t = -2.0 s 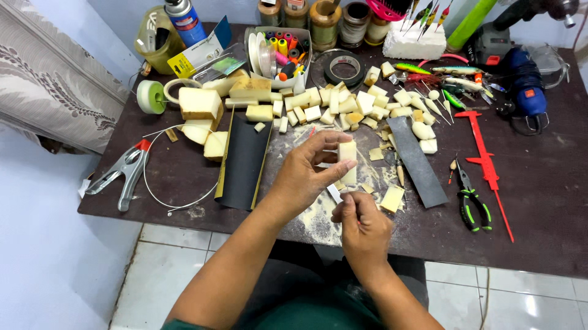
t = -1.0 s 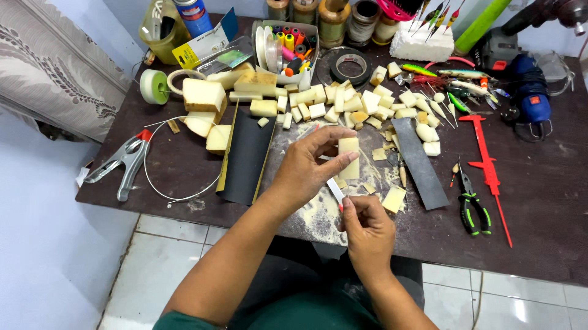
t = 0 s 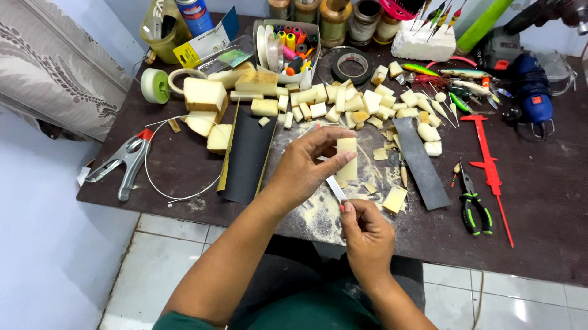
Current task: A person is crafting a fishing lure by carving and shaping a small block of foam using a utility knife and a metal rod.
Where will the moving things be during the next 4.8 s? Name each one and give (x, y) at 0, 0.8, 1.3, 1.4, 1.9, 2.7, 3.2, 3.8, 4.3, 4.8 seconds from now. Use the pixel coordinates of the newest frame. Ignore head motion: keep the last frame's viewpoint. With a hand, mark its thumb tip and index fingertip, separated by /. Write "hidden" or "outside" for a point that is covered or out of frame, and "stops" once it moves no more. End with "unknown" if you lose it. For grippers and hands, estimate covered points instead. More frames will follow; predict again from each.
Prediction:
left hand: (353, 155)/(355, 138) (355, 159)/(357, 143) (355, 161)/(358, 143) (355, 161)/(357, 143) (355, 162)/(358, 146) (355, 162)/(357, 146) (355, 165)/(358, 146) (356, 165)/(357, 146) (355, 162)/(350, 149) (355, 163)/(356, 147)

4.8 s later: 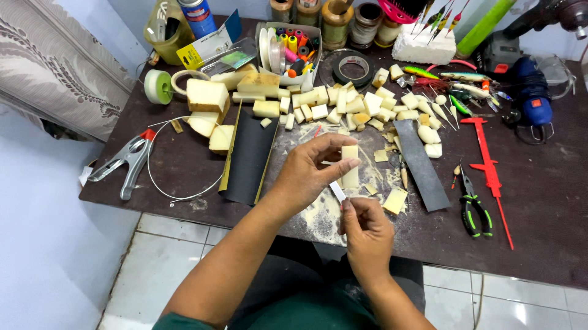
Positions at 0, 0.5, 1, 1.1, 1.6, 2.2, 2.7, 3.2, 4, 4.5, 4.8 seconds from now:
pale yellow foam block: (350, 166) (349, 166) (349, 167) (348, 166) (349, 165) (343, 160) (335, 163) (332, 166) (330, 166) (332, 170) (333, 171)
thin metal rod: (349, 197) (348, 198) (347, 197) (347, 199) (349, 209) (351, 220) (341, 193) (339, 193) (347, 212) stops
left hand: (356, 163)/(357, 148) (356, 163)/(356, 147) (355, 164)/(356, 148) (355, 163)/(355, 148) (355, 161)/(355, 146) (344, 151)/(344, 141) (337, 149)/(339, 154) (336, 152)/(338, 155) (331, 150)/(327, 155) (334, 152)/(329, 157) (335, 154)/(330, 158)
right hand: (345, 204)/(344, 212) (345, 204)/(343, 205) (346, 204)/(343, 204) (341, 205)/(345, 207) (347, 203)/(342, 213) (354, 199)/(341, 206) (340, 197)/(354, 179) (335, 191)/(348, 176) (339, 206)/(342, 198) (338, 204)/(341, 197) (337, 202)/(337, 200)

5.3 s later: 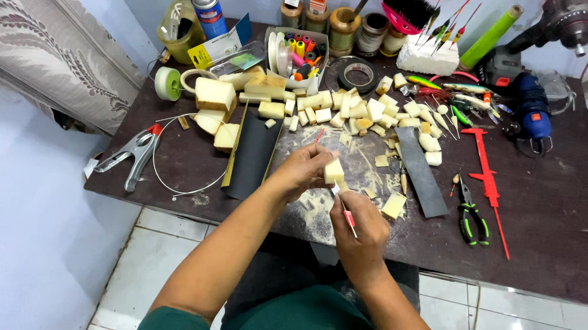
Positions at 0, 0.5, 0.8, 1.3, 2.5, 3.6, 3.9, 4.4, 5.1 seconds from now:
pale yellow foam block: (334, 171) (332, 143) (330, 137) (338, 146) (339, 152) (340, 157) (342, 153) stops
thin metal rod: (346, 215) (346, 204) (340, 198) (345, 194) (342, 201) (345, 199) (346, 191) (344, 195) (346, 196)
left hand: (337, 154)/(330, 160) (333, 138)/(336, 123) (333, 131)/(333, 115) (342, 143)/(341, 125) (343, 148)/(342, 132) (345, 153)/(345, 137) (337, 146)/(344, 129) (341, 149)/(343, 131) (344, 154)/(345, 134)
right hand: (338, 200)/(342, 195) (330, 213)/(347, 184) (324, 222)/(349, 183) (344, 202)/(341, 210) (334, 205)/(335, 207) (340, 204)/(336, 210) (347, 195)/(335, 207) (339, 206)/(339, 211) (344, 208)/(340, 208)

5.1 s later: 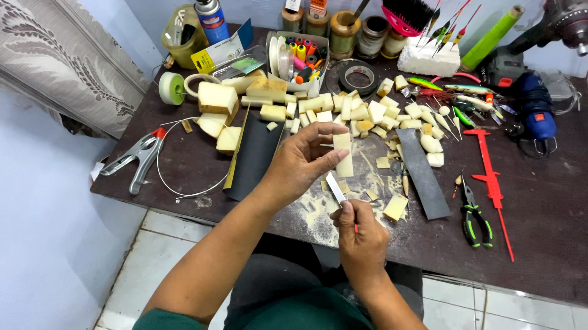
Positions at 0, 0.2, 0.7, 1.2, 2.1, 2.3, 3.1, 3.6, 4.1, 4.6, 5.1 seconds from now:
pale yellow foam block: (344, 155) (344, 156) (342, 157) (343, 157) (342, 156) (342, 158) (346, 164) (358, 183) (347, 169) (341, 158) (332, 150)
left hand: (344, 155)/(345, 135) (345, 156)/(348, 136) (350, 159)/(348, 136) (341, 148)/(350, 137) (342, 150)/(346, 136) (343, 151)/(346, 137) (347, 158)/(351, 144) (355, 194)/(359, 144) (340, 165)/(354, 143) (342, 153)/(344, 138) (329, 136)/(331, 135)
right hand: (345, 209)/(341, 210) (342, 208)/(347, 211) (339, 206)/(342, 206) (340, 207)/(342, 213) (343, 209)/(341, 216) (343, 207)/(340, 215) (344, 205)/(341, 214) (352, 200)/(349, 200) (343, 206)/(336, 210) (342, 204)/(337, 204) (361, 195)/(344, 199)

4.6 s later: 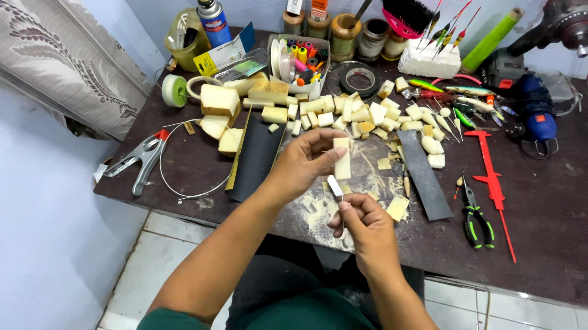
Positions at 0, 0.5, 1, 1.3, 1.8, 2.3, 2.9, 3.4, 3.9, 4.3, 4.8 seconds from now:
pale yellow foam block: (342, 159) (333, 151) (331, 156) (331, 159) (336, 164) (341, 166) (336, 155) (336, 154) (340, 160) (341, 161) (343, 166)
thin metal rod: (343, 204) (345, 186) (341, 189) (340, 190) (339, 197) (341, 198) (338, 196) (339, 196) stops
left hand: (343, 154)/(345, 139) (330, 137)/(332, 136) (327, 142)/(331, 141) (328, 144)/(333, 143) (327, 156)/(338, 144) (340, 159)/(345, 141) (336, 148)/(340, 134) (335, 148)/(341, 134) (341, 153)/(345, 139) (341, 155)/(347, 141) (344, 160)/(350, 146)
right hand: (343, 204)/(339, 204) (362, 195)/(345, 199) (349, 202)/(341, 204) (352, 201)/(342, 205) (338, 205)/(335, 208) (338, 203)/(334, 205) (337, 206)/(335, 209) (339, 207)/(336, 209) (340, 203)/(337, 204) stops

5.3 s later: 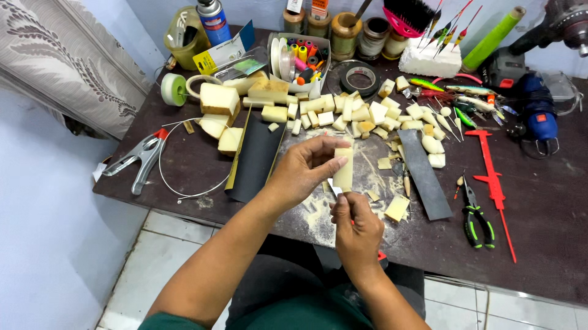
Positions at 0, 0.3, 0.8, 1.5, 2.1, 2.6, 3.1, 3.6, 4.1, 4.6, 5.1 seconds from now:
pale yellow foam block: (344, 168) (341, 167) (343, 168) (350, 174) (357, 187) (357, 186) (355, 181) (351, 174) (353, 173) (357, 177) (357, 180)
left hand: (344, 162)/(349, 147) (342, 161)/(347, 148) (343, 163)/(348, 148) (350, 179)/(353, 151) (362, 199)/(360, 172) (356, 200)/(362, 175) (354, 196)/(357, 170) (348, 188)/(344, 163) (349, 185)/(345, 161) (358, 188)/(352, 162) (363, 193)/(357, 165)
right hand: (343, 200)/(337, 204) (338, 199)/(336, 204) (341, 198)/(337, 204) (346, 196)/(344, 197) (349, 197)/(342, 193) (352, 200)/(343, 191) (348, 200)/(345, 196) (342, 203)/(337, 200) (344, 201)/(337, 204) (350, 201)/(343, 200) (353, 199)/(348, 198)

